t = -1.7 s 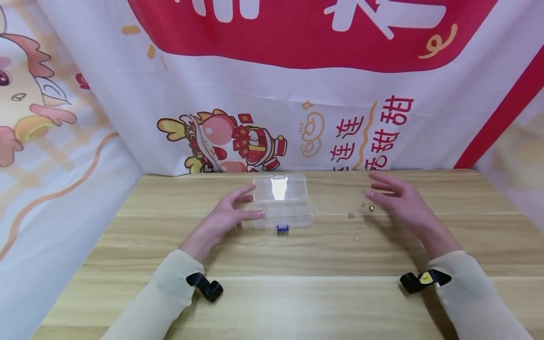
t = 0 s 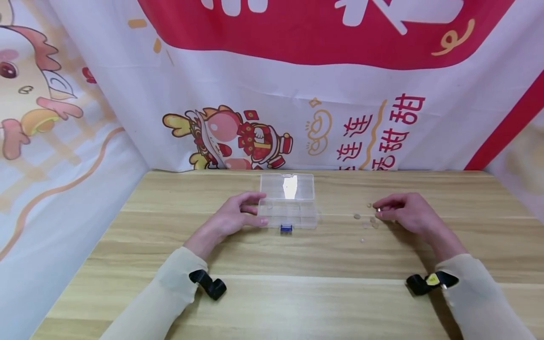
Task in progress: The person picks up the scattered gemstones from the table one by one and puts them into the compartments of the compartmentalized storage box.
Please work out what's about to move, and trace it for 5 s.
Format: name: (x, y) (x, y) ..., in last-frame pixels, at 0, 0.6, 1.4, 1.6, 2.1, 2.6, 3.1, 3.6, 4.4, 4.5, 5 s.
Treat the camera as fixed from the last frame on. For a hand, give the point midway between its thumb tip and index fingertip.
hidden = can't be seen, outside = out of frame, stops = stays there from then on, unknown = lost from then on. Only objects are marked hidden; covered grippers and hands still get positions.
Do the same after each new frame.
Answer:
small amber gemstone: (378, 210) (378, 209) (377, 209) (375, 207) (368, 198) (349, 193) (325, 194) (320, 198) (316, 204) stops
right hand: (369, 209) (369, 209) (371, 207) (369, 204) (363, 198) (345, 192) (322, 193) (317, 198) (313, 202) stops

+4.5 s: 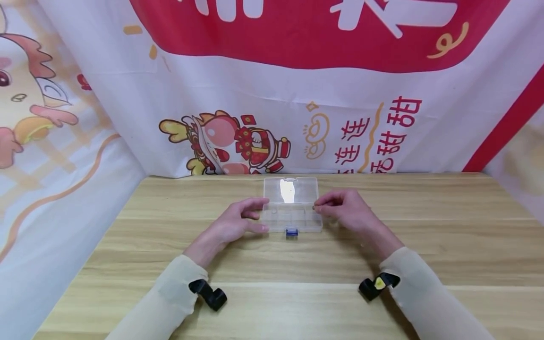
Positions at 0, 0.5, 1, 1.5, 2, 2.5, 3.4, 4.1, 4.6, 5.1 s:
right hand: (311, 206) (312, 208) (312, 209) (312, 210) (312, 209) (311, 209) (311, 209) (311, 209) (311, 207) (328, 190)

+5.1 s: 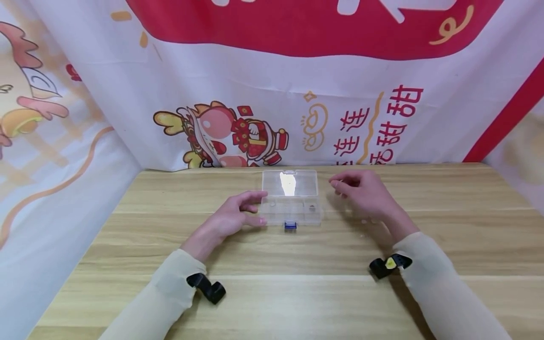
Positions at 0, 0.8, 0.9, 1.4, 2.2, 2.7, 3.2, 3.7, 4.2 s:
tiny pale yellow gemstone: (368, 201) (368, 201) (368, 201) (368, 201) (366, 201) (364, 199) (359, 188) (351, 183) (345, 180)
right hand: (327, 183) (358, 187) (360, 189) (362, 199) (361, 201) (358, 199) (354, 190) (346, 184) (341, 182)

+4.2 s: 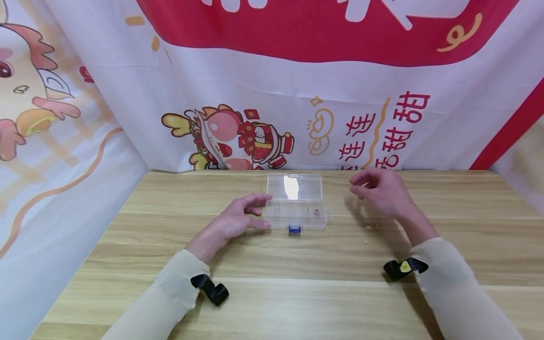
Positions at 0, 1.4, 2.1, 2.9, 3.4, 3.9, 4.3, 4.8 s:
tiny pale yellow gemstone: (350, 184) (322, 191) (319, 193) (315, 197) (313, 201) (312, 206) stops
right hand: (346, 186) (319, 192) (316, 194) (312, 197) (311, 203) (309, 207) stops

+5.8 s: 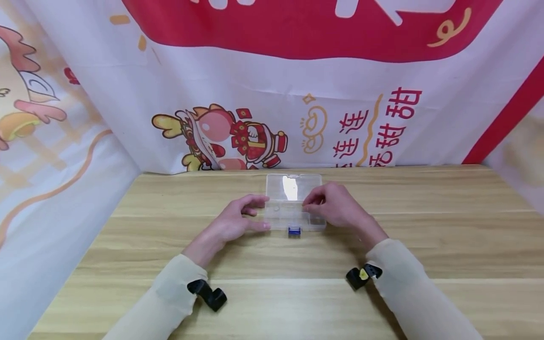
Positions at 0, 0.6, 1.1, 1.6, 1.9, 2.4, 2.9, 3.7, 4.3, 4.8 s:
round smoky gemstone: hidden hidden hidden (355, 214) (355, 214) (355, 214) (355, 214) (349, 215) (341, 205) (333, 191)
right hand: (301, 208) (299, 209) (301, 203) (329, 194) (338, 200) (348, 210) (348, 214) (344, 217) (337, 206) (330, 192)

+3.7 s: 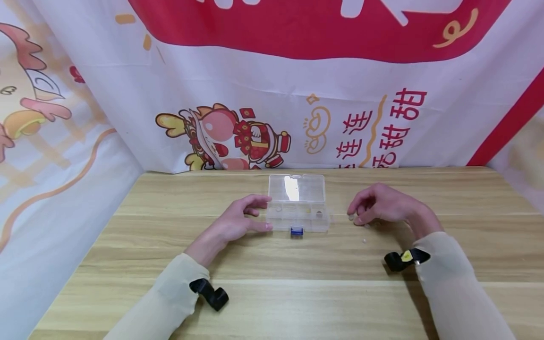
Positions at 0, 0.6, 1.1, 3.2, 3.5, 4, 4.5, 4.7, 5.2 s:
round smoky gemstone: (352, 216) (344, 206) (337, 192) (308, 192) (304, 195) (298, 199) (296, 202) stops
right hand: (347, 218) (340, 207) (333, 193) (304, 193) (300, 195) (294, 199) (292, 203) stops

